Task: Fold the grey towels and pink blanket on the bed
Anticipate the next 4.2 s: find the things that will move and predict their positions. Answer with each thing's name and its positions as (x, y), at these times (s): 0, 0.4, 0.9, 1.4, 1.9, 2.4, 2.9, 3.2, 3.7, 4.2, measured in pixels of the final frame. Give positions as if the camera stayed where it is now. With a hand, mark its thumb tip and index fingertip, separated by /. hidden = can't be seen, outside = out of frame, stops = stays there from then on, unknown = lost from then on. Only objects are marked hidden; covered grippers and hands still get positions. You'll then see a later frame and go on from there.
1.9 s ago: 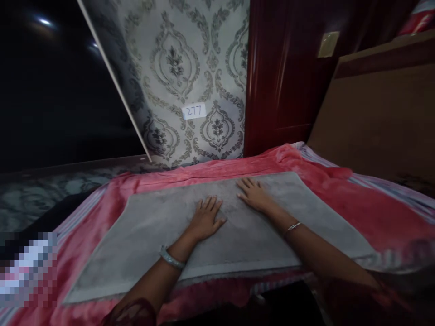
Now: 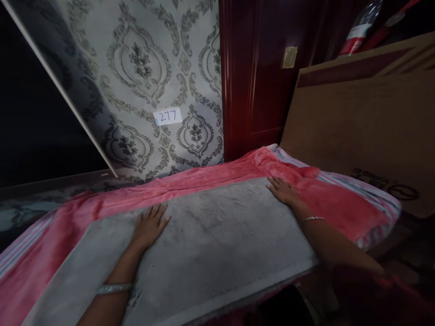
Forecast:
left hand: (167, 217)/(165, 205) (168, 219)/(166, 207) (170, 220)/(168, 208) (150, 229)/(147, 218) (62, 299)/(71, 279) (155, 231)/(154, 217) (154, 228)/(155, 215) (153, 227)/(154, 214) (202, 211)/(202, 200) (205, 212)/(205, 201)
right hand: (267, 184)/(267, 178) (269, 185)/(269, 180) (199, 212)/(198, 199) (191, 224)/(190, 210) (191, 224)/(190, 210) (190, 223)/(188, 210) (193, 263)/(184, 241) outside/(191, 321) (219, 212)/(215, 199) (230, 285)/(213, 257)

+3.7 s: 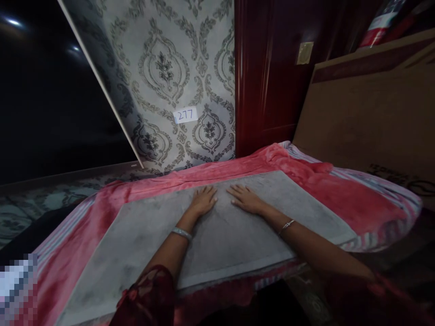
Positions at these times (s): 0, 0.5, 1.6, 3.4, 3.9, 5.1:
grey towel: (212, 226) (212, 226) (212, 226) (222, 226) (234, 236) (246, 220)
left hand: (215, 199)/(216, 190) (218, 200)/(217, 191) (220, 202)/(217, 190) (108, 248)/(108, 245) (154, 202)/(161, 187) (181, 210)/(175, 201)
right hand: (231, 201)/(227, 189) (241, 256)/(226, 234) (259, 189)/(262, 180) (291, 200)/(294, 193) (278, 193)/(278, 185) (249, 236)/(234, 209)

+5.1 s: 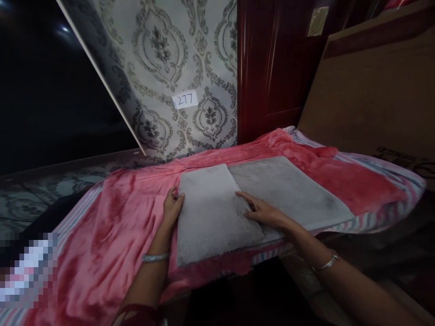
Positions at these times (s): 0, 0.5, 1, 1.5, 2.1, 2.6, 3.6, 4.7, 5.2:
right hand: (248, 216)/(234, 193) (237, 199)/(230, 189) (229, 185)/(226, 175) (231, 182)/(226, 174) (244, 205)/(238, 192) (212, 228)/(206, 208) (214, 228)/(205, 210) (223, 192)/(216, 182) (218, 186)/(214, 178)

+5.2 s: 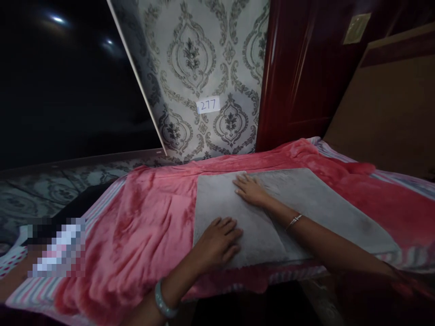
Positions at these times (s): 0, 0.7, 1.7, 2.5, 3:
left hand: (237, 250)/(243, 232) (233, 270)/(237, 245) (220, 255)/(236, 241) (239, 228)/(246, 217) (263, 221)/(265, 206)
right hand: (234, 192)/(231, 182) (201, 186)/(198, 180) (236, 177)/(237, 169) (345, 198)/(340, 195) unknown

